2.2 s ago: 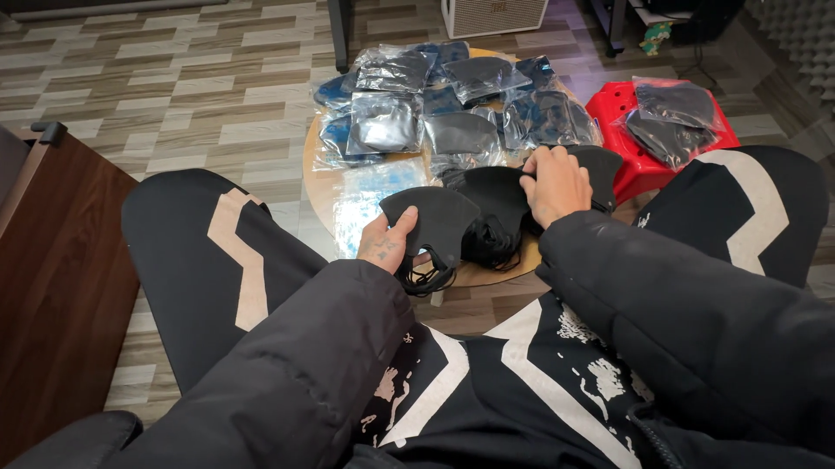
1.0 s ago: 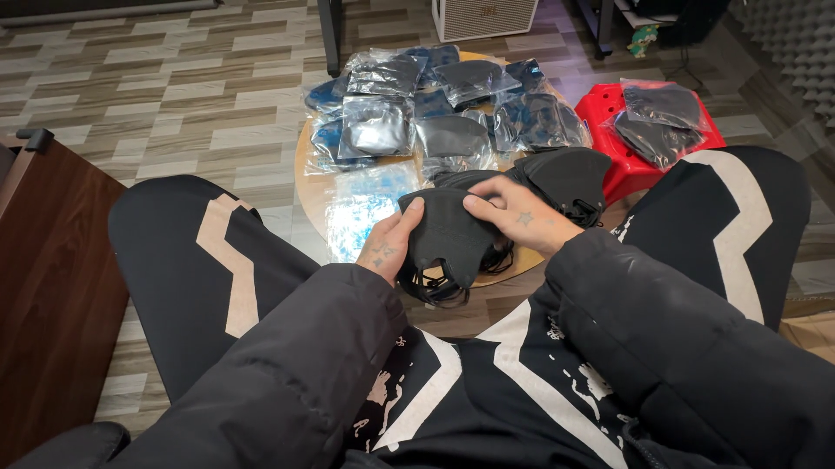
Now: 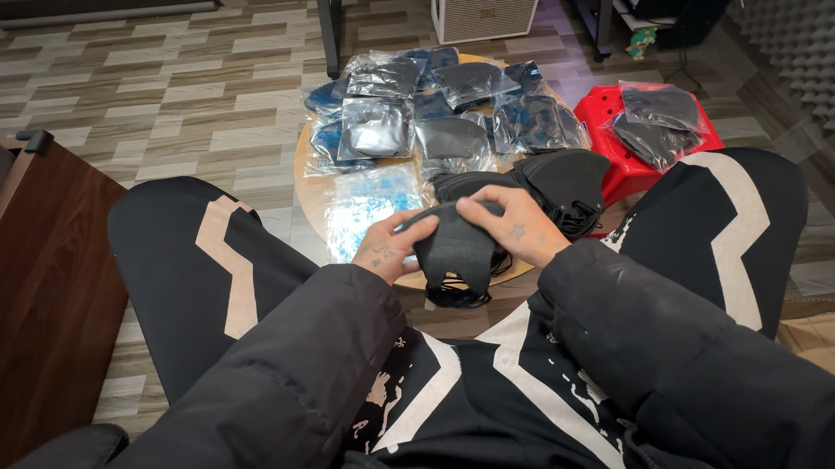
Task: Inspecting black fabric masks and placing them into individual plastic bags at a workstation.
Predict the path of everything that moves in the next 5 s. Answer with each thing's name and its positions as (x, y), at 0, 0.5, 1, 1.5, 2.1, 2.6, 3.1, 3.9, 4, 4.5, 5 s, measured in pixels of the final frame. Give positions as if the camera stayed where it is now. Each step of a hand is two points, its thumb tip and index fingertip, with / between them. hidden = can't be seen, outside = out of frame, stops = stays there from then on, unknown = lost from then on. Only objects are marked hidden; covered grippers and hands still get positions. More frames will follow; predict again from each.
stack of black fabric masks: (455, 242) (471, 204) (479, 199) (479, 200) (480, 201) (479, 201) (478, 202) (478, 201) (478, 202) (484, 133) (464, 152)
clear plastic bag: hidden (379, 215) (379, 215) (379, 215) (379, 214) (380, 215) (379, 215) (379, 214) (381, 212) (389, 202) (424, 190)
left hand: (436, 214)/(430, 208) (399, 205)/(382, 208) (402, 240)/(375, 229) (373, 230)/(349, 227) (355, 218)/(339, 221) (367, 216)/(354, 215) (344, 214)/(347, 204) (369, 204)/(356, 207) (366, 203)/(360, 205) (397, 184)/(381, 181) (432, 184)/(423, 171)
right hand: (456, 198)/(460, 208) (477, 196)/(488, 193) (486, 192)/(491, 193) (485, 193)/(493, 193) (487, 192)/(496, 192) (488, 194)/(495, 193) (488, 194)/(496, 192) (486, 195)/(496, 191) (485, 196)/(494, 191) (494, 128)/(491, 104) (468, 148)/(453, 136)

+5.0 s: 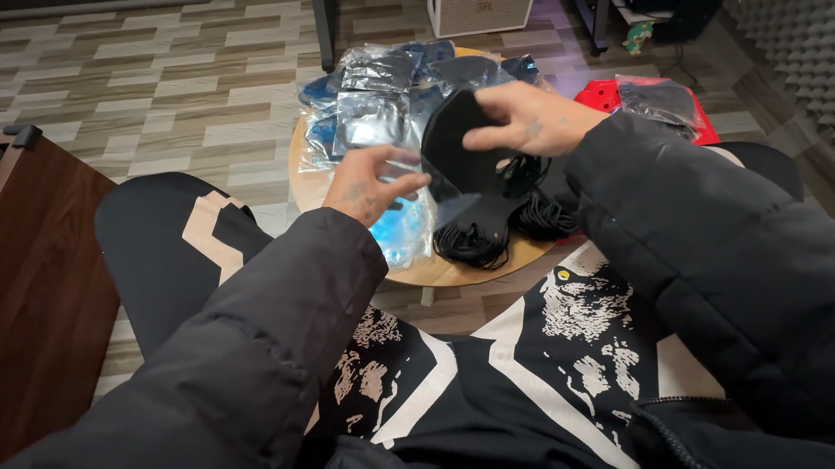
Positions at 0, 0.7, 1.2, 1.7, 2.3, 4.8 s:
stack of black fabric masks: (461, 146) (446, 208) (442, 181) (438, 177) (434, 140) hidden
clear plastic bag: (420, 185) (446, 194) (447, 179) (441, 175) (435, 123) (781, 352)
left hand: (429, 178)/(419, 165) (450, 173)/(441, 132) (418, 170)/(408, 163) (437, 164)/(426, 167) (414, 132)/(411, 137) (441, 202)/(451, 198)
right hand: (464, 142)/(449, 130) (457, 198)/(456, 194) (461, 175)/(461, 176) (451, 175)/(451, 179) (468, 194)/(458, 199) (783, 379)/(778, 356)

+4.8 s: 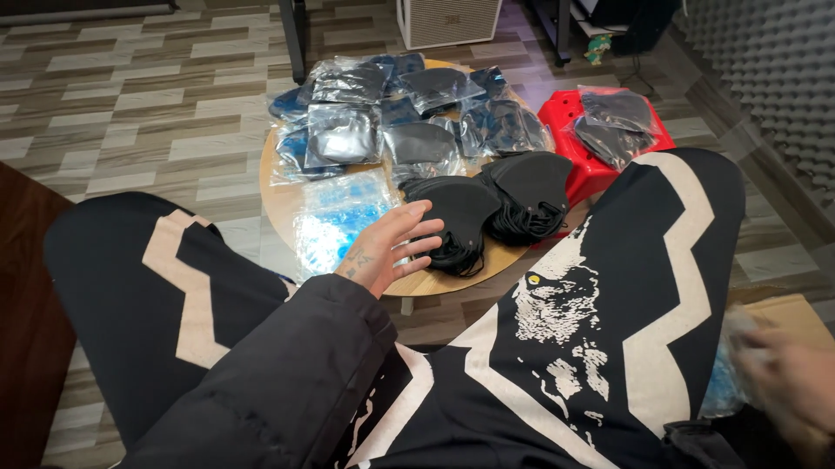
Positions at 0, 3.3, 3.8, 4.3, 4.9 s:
left hand: (420, 210)/(430, 205) (424, 264)/(422, 262) (428, 264)/(426, 263) (392, 228)/(375, 255) (384, 217)/(363, 254)

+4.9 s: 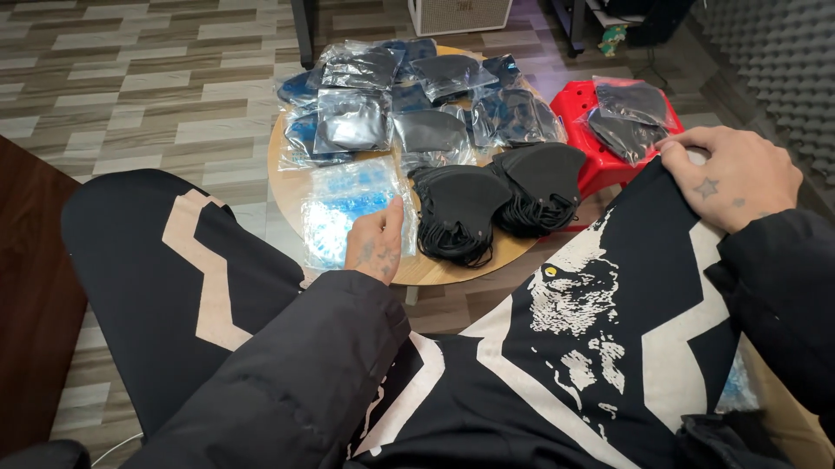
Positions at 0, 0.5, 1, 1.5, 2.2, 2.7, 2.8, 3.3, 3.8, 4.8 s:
stack of black fabric masks: (463, 198) (463, 198) (463, 198) (463, 198) (463, 198) (461, 198) (461, 199) (448, 211) (410, 237) (403, 226)
left hand: (398, 200)/(376, 236) (412, 207)/(387, 239) (411, 209)/(388, 238) (407, 211)/(387, 238) (403, 214)/(408, 240) (407, 218)/(410, 244) (407, 218)/(410, 244) (445, 196)/(415, 202) (393, 222)/(379, 227) (392, 207)/(380, 217)
right hand: (672, 141)/(667, 146) (677, 141)/(663, 151) (677, 140)/(663, 151) (666, 146)/(653, 151) (485, 221)/(484, 208) (503, 189)/(505, 174) (504, 185)/(507, 175) (477, 196)/(470, 187) (485, 220)/(483, 208) (475, 209)/(469, 204)

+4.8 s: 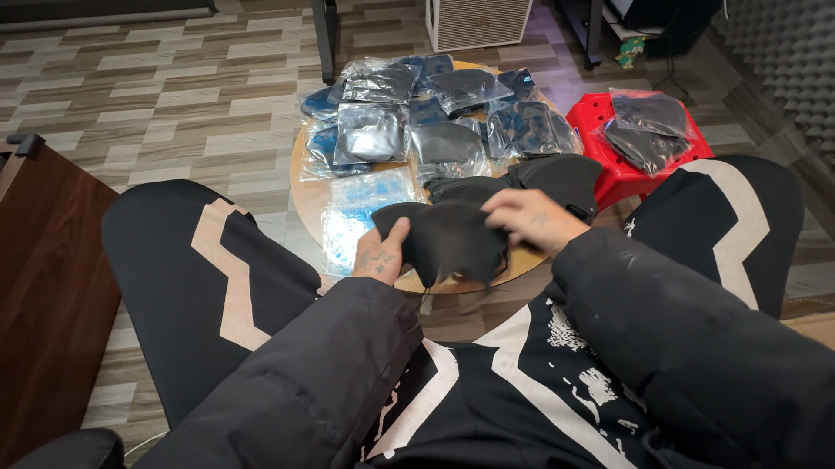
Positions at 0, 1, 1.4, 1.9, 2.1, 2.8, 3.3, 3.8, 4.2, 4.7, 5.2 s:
stack of black fabric masks: (417, 234) (451, 241) (453, 237) (452, 237) (436, 240) (426, 242) (422, 241) (435, 234) (445, 239) stops
left hand: (407, 216)/(395, 225) (421, 204)/(430, 204) (412, 198)/(425, 191) (442, 209)/(448, 216) (418, 219)/(411, 232) (410, 223)/(396, 232) (410, 223)/(396, 232) (409, 212)/(399, 221) (416, 203)/(420, 220) (410, 195)/(426, 189) (421, 199)/(434, 196)
right hand: (488, 219)/(482, 214) (468, 219)/(464, 226) (472, 215)/(464, 228) (469, 213)/(463, 226) (474, 214)/(470, 221) (494, 234)/(500, 219) (516, 197)/(518, 189) (479, 219)/(475, 210) (467, 222)/(470, 216) (472, 211)/(464, 222) (468, 212)/(461, 224)

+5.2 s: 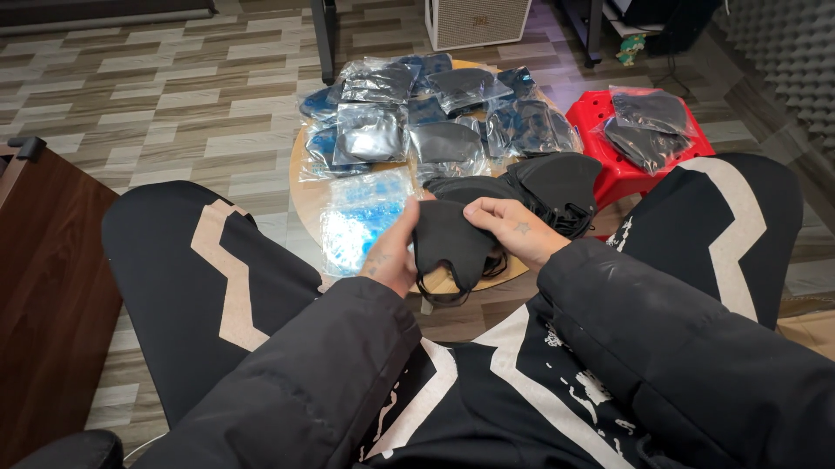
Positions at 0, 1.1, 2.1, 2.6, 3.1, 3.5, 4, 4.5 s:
stack of black fabric masks: (450, 237) (422, 240) (441, 241) (447, 239) (447, 237) (429, 241) stops
left hand: (420, 200)/(433, 197) (405, 223)/(393, 233) (434, 212)/(425, 220) (411, 199)/(424, 203) (403, 194)/(423, 197) (405, 225)/(393, 234) stops
right hand: (468, 212)/(461, 224) (507, 213)/(510, 199) (466, 222)/(469, 218) (467, 210)/(462, 223) (466, 207)/(459, 225) (474, 217)/(471, 223) (485, 240)/(484, 225) (494, 228)/(496, 220)

